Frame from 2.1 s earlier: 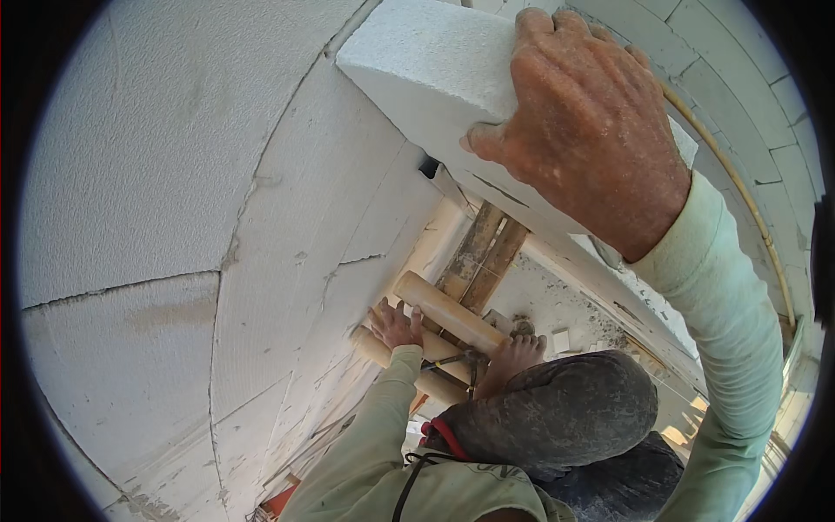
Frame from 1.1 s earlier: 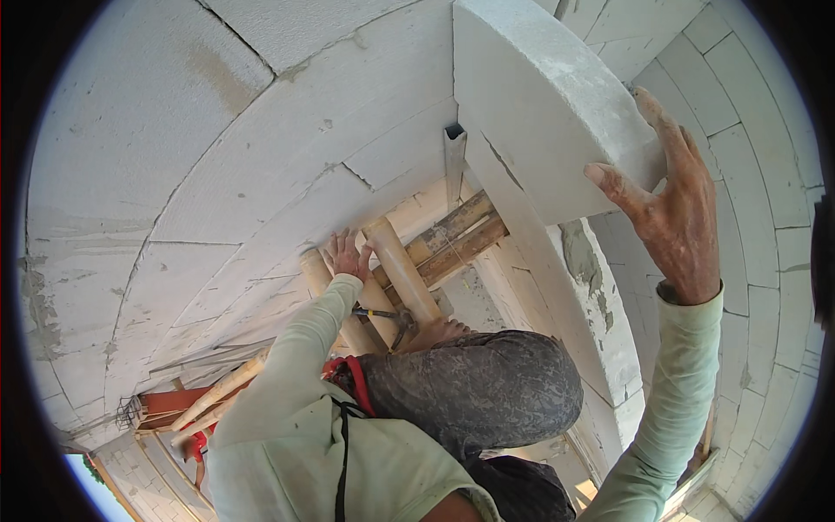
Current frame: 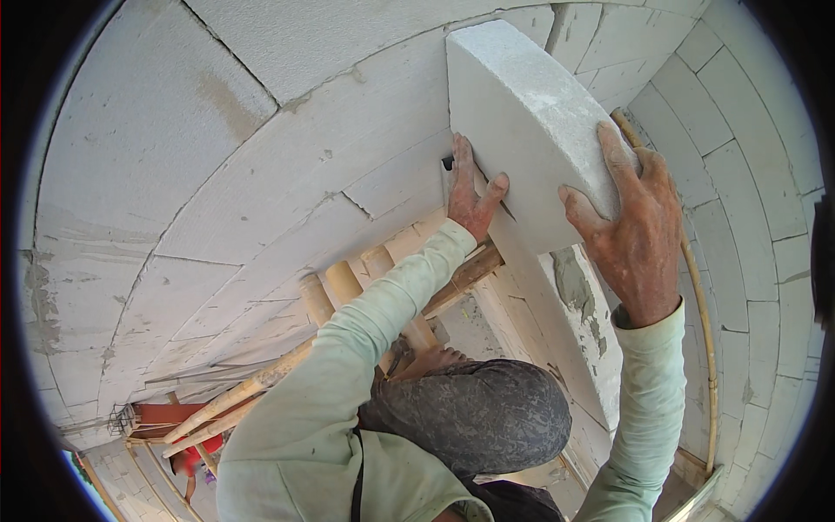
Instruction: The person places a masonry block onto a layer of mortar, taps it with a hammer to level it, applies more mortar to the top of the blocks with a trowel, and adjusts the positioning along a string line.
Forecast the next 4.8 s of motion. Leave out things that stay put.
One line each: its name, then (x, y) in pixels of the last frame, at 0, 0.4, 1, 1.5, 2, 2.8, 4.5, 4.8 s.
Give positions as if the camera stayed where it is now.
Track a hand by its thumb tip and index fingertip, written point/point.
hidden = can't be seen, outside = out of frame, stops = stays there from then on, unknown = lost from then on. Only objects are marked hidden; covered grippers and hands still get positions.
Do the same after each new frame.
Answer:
white masonry block: (528, 133) (529, 132) (529, 128) (527, 130) (526, 131) (517, 115) (558, 178) (552, 163)
right hand: (574, 194)/(606, 132) (574, 191)/(605, 130) (573, 193)/(607, 130) (572, 196)/(606, 132) (570, 192)/(605, 129) (558, 189)/(598, 123) outside outside

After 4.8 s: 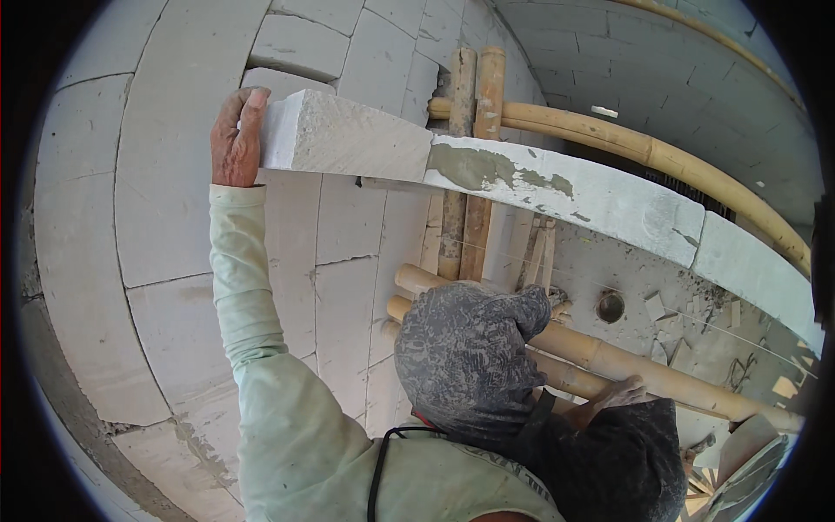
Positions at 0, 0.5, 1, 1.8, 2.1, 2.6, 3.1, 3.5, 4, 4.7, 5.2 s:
white masonry block: (339, 137) (331, 148) (321, 135) (322, 138) (319, 138) (330, 140) (331, 141) (318, 140) (313, 134) (298, 134) (311, 139)
claw hammer with wooden handle: (699, 450) (698, 468) (694, 497) (460, 198) (497, 212) (466, 208) (463, 203) (524, 191) (484, 82) (401, 119) (504, 95)
left hand: (261, 88)/(265, 94) (289, 102)/(298, 118) (294, 114)/(303, 125) (297, 114)/(309, 125) (297, 115)/(306, 126) (296, 116)/(306, 124) (297, 113)/(307, 123) (296, 117)/(305, 125) (307, 117)/(310, 124) stops
right hand: (697, 443)/(696, 438) (657, 492)/(657, 492) (672, 515)/(687, 507) (444, 210)/(473, 198) (459, 224)/(481, 221) (430, 222)/(470, 217) (434, 218)/(460, 214) (492, 217)/(523, 197) (489, 102)/(505, 92) (407, 138)/(421, 128) (482, 127)/(515, 110)

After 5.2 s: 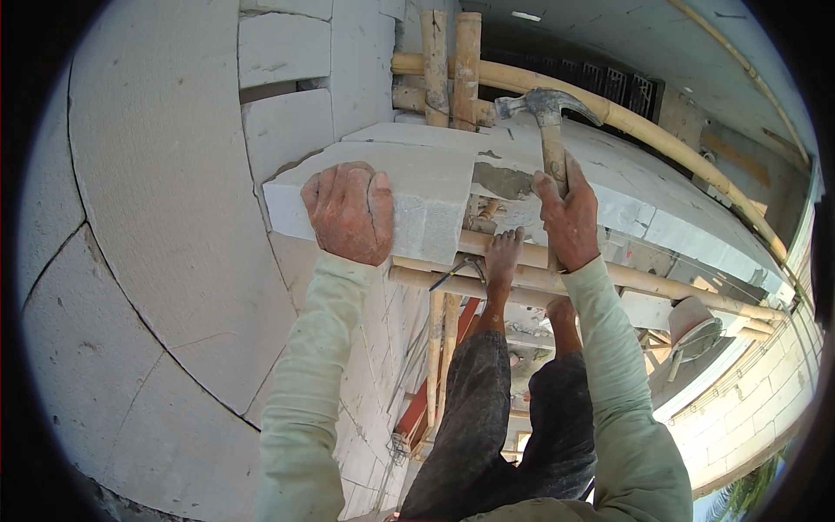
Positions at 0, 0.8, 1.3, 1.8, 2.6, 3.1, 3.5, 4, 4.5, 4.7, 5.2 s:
white masonry block: (391, 198) (398, 196) (388, 195) (377, 200) (380, 198) (382, 196) (396, 195) (390, 192) (385, 188) (377, 190) (372, 188)
claw hammer with wooden handle: (551, 137) (521, 214) (477, 89) (390, 105) (378, 93) (401, 89) (597, 177) (598, 354) (611, 349) (607, 347) (589, 261)
right hand: (539, 173)/(554, 146) (498, 242)/(512, 229) (481, 124)/(496, 92) (408, 125)/(410, 114) (401, 110)/(400, 100) (422, 113)/(427, 100) (585, 220)/(608, 179) (587, 380)/(603, 355) (597, 371)/(607, 350) (594, 371)/(605, 346) (562, 288)/(581, 267)

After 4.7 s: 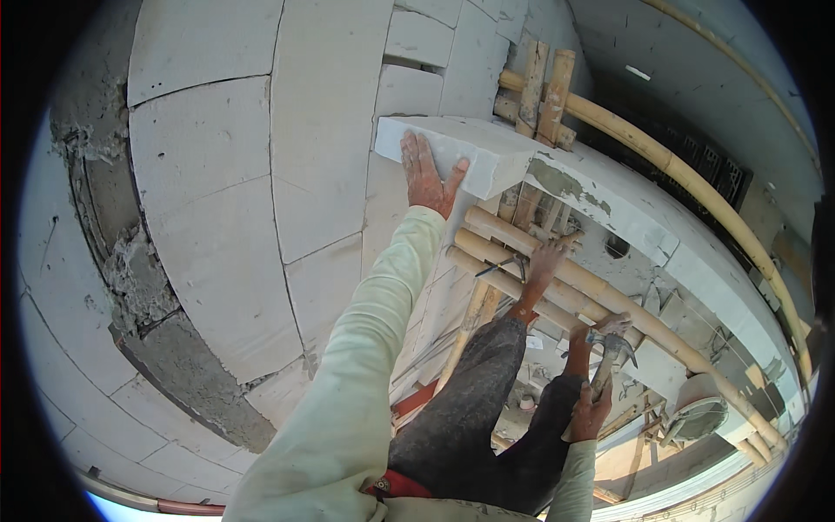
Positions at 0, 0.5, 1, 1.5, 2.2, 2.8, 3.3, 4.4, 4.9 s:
white masonry block: (457, 154) (455, 152) (453, 151) (447, 143) (435, 131) (457, 151) stops
claw hammer with wooden handle: (607, 365) (607, 262) (528, 201) (622, 343) (655, 374) (654, 374) (658, 367) (657, 369) (641, 399)
nail with string line: hidden hidden hidden hidden hidden (501, 184) (497, 185) (483, 190) (393, 215)
right hand: (586, 381)/(606, 365) (576, 275)/(599, 268) (502, 224)/(532, 220) (605, 358)/(624, 351) (647, 365)/(645, 366) (644, 372)/(641, 374) (631, 320)/(626, 321) (628, 316)/(625, 317) (626, 403)/(627, 402)

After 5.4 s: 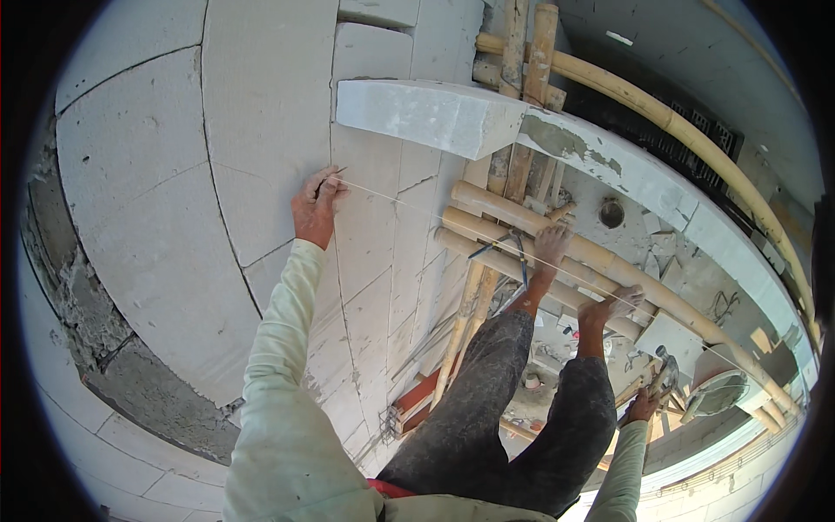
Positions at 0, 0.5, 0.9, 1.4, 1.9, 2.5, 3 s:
claw hammer with wooden handle: (661, 376) (664, 374) (660, 371) (665, 370) (671, 362) (671, 352) (666, 330)
nail with string line: (335, 175) (338, 140) (339, 135) stops
left hand: (338, 176)/(341, 170) (336, 137)/(341, 131) (334, 134)/(337, 126) (338, 128)/(332, 120) (343, 123)/(340, 120) (341, 126)/(340, 122) (346, 124)/(349, 121)
right hand: (643, 384)/(645, 384) (648, 385)/(653, 383) (640, 387)/(644, 383) (648, 385)/(657, 378) (654, 379)/(660, 376) (651, 377)/(658, 366) (652, 353)/(663, 336)

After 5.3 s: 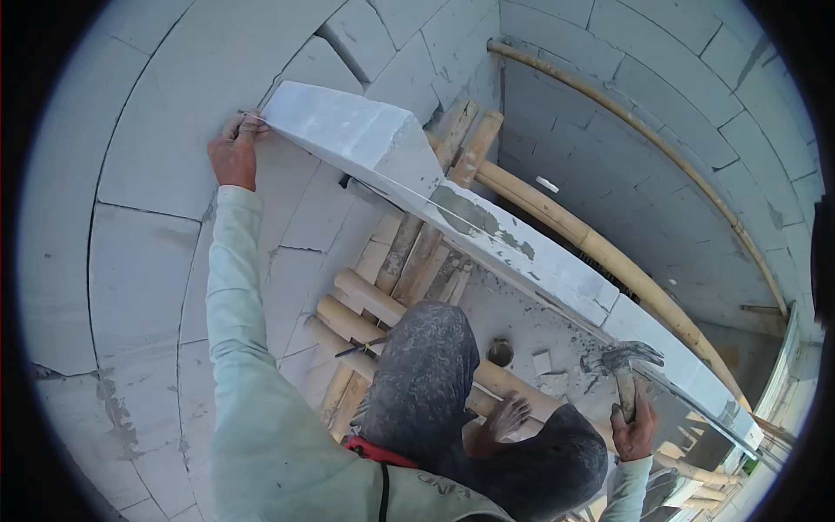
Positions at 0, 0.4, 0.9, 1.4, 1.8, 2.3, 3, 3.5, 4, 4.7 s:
claw hammer with wooden handle: (626, 378) (550, 333) (513, 326) (505, 317) (466, 319) (268, 100) (209, 100) (215, 95) (210, 104) (205, 116)
nail with string line: (253, 117) (234, 124) (239, 122) (236, 123) (240, 120) (248, 114) (249, 114) stops
left hand: (226, 116)/(232, 116) (233, 116)/(240, 116) (235, 114)/(243, 116) (234, 116)/(242, 116) (237, 119)/(246, 118) (245, 113)/(249, 114) (247, 114)/(251, 116) stops
right hand: (610, 401)/(628, 370) (573, 378)/(574, 334) (535, 372)/(535, 323) (530, 360)/(525, 311) (492, 361)/(481, 305) (336, 230)/(257, 68) (262, 107)/(214, 74) (267, 99)/(225, 68) (266, 103)/(218, 77) (257, 103)/(202, 88)

